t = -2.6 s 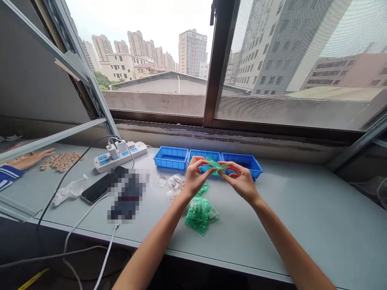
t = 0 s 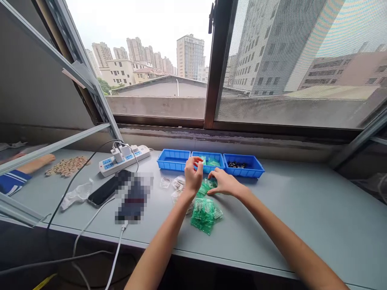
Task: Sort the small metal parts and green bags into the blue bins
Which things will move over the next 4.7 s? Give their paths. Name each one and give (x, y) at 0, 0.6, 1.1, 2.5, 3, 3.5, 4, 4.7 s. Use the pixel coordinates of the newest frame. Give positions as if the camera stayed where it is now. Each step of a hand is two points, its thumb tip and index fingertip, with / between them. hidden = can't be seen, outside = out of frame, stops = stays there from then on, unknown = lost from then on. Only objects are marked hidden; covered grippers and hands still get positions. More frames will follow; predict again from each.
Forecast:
green bag of small parts: (209, 185) (221, 169) (221, 170) (215, 160) stops
green bag of small parts: hidden hidden hidden (203, 187) (203, 187) (202, 186) (217, 161) (210, 148)
left hand: (199, 162)/(203, 163) (221, 170)/(217, 168) (218, 170)/(218, 169) (199, 161)/(202, 160) (192, 158)/(196, 157) (193, 158)/(196, 157) (215, 163)/(211, 166) (202, 155)/(202, 153)
right hand: (209, 194)/(208, 181) (221, 173)/(223, 165) (228, 170)/(222, 176) (214, 155)/(212, 158) (204, 183)/(198, 177) (208, 194)/(203, 183) (219, 168)/(220, 164) (212, 150)/(210, 145)

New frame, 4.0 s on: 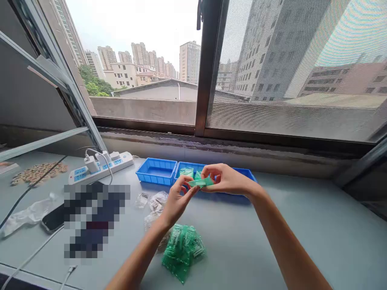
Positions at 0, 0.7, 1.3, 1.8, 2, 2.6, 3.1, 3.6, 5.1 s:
green bag of small parts: (201, 181) (196, 163) (186, 173) (185, 175) (188, 175) (188, 175) hidden hidden hidden
green bag of small parts: hidden hidden hidden (184, 238) (184, 238) (189, 200) (189, 180) (189, 179) (202, 178)
left hand: (199, 183)/(196, 185) (180, 176)/(181, 172) (161, 171)/(165, 169) (162, 170)/(165, 169) (151, 185)/(156, 185) (189, 167)/(190, 166) (186, 180)/(188, 179) (188, 181)/(189, 182) (172, 171)/(174, 168)
right hand: (202, 191)/(205, 184) (198, 166)/(198, 158) (186, 183)/(184, 176) (186, 188)/(185, 173) (181, 210)/(180, 196) (190, 206)/(190, 201) (188, 182)/(192, 184) (189, 179)/(190, 164) (192, 249)/(188, 225)

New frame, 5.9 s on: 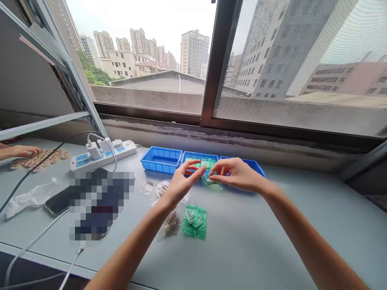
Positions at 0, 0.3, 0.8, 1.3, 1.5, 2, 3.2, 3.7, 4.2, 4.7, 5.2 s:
green bag of small parts: (211, 173) (210, 169) (201, 165) (194, 163) (192, 163) stops
green bag of small parts: (194, 222) (194, 222) (194, 222) (194, 222) (194, 222) (194, 222) (196, 163) (205, 159) (205, 164) stops
left hand: (205, 169)/(202, 163) (209, 174)/(204, 173) (204, 168)/(199, 166) (172, 156)/(174, 158) (175, 160)/(177, 160) (169, 160)/(174, 160) (188, 166)/(193, 165) (177, 161)/(181, 159) (173, 159)/(176, 152) (180, 197)/(176, 179) (185, 225)/(174, 197)
right hand: (207, 178)/(210, 179) (206, 175)/(210, 171) (208, 167)/(205, 166) (194, 159)/(192, 155) (194, 161)/(190, 158) (192, 194)/(189, 183) (200, 168)/(200, 176) (211, 156)/(209, 152) (213, 162)/(209, 160) (191, 182)/(189, 175) (185, 209)/(181, 199)

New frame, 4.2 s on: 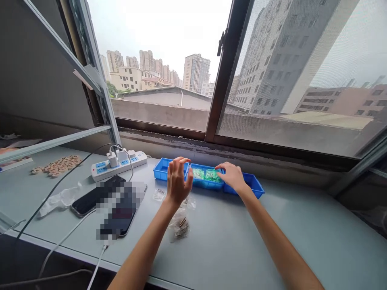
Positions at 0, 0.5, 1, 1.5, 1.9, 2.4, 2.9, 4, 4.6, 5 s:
clear bag of metal parts: hidden hidden hidden hidden hidden (205, 203) (206, 198) (218, 187) (177, 169) (179, 173)
left hand: (189, 169)/(190, 163) (193, 201)/(188, 187) (195, 229)/(185, 203) (197, 206)/(177, 187) (200, 204)/(190, 187) (209, 190)/(202, 201) (206, 191)/(202, 201) (215, 188)/(215, 189) (179, 167)/(178, 163) (176, 166)/(178, 161)
right hand: (218, 173)/(214, 172) (201, 190)/(198, 184) (195, 215)/(191, 205) (213, 210)/(212, 207) (213, 211)/(214, 196) (213, 211)/(210, 203) (212, 214)/(205, 200) (224, 197)/(219, 204) (219, 202)/(213, 194) (220, 201)/(212, 197)

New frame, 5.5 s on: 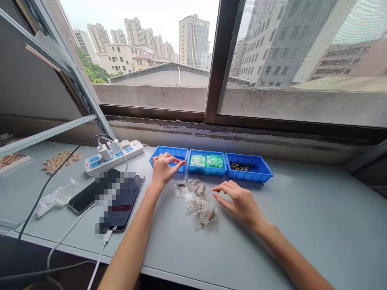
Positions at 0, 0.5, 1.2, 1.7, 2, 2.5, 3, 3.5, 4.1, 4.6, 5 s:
clear bag of metal parts: (207, 215) (208, 213) (220, 187) (224, 181) (219, 182) (213, 175) (177, 158) (180, 162) (179, 159) (179, 159) hidden
clear bag of metal parts: hidden hidden (216, 212) (216, 212) (216, 212) (216, 212) (216, 212) (216, 211) (220, 179) (222, 180) (170, 152)
left hand: (185, 161)/(180, 164) (180, 165)/(184, 165) (209, 185)/(206, 178) (221, 180)/(216, 183) (215, 179)/(215, 178) (214, 175)/(210, 181) (175, 157)/(175, 149) (175, 156)/(175, 152) (220, 180)/(215, 184) (217, 180)/(216, 180) (170, 155)/(172, 161)
right hand: (216, 194)/(213, 194) (206, 220)/(203, 201) (226, 182)/(225, 177) (224, 186)/(222, 173) (224, 183)/(222, 183) (221, 183)/(219, 173) (217, 192)/(214, 192) (214, 210)/(217, 205) (224, 185)/(222, 181) (230, 180)/(226, 181) (226, 186)/(219, 182)

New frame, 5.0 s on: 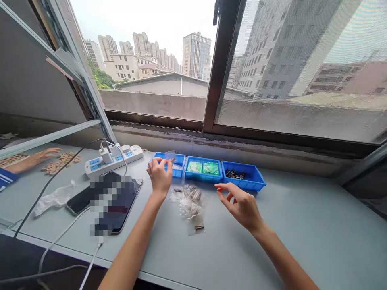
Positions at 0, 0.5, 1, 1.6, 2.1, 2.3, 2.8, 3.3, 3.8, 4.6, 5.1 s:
clear bag of metal parts: (169, 158) (174, 168) (175, 166) (177, 165) (177, 165) (177, 165) (177, 165) hidden hidden hidden hidden
clear bag of metal parts: (198, 227) (198, 227) (199, 226) (212, 198) (216, 188) (221, 184) (222, 187) (191, 162) (173, 166) stops
left hand: (169, 160)/(171, 166) (173, 164)/(175, 169) (184, 165)/(185, 162) (210, 188)/(205, 189) (212, 187)/(210, 188) (212, 186)/(211, 186) (211, 190)/(213, 189) (185, 167)/(187, 169) (168, 161)/(170, 163) (185, 163)/(185, 163) (206, 196)/(204, 189)
right hand: (220, 192)/(214, 189) (211, 203)/(205, 204) (196, 237)/(192, 213) (210, 201)/(209, 202) (222, 189)/(216, 194) (227, 187)/(221, 192) (231, 186)/(223, 195) (218, 188)/(216, 179) (213, 199)/(207, 200) (220, 189)/(217, 188) (218, 191)/(213, 190)

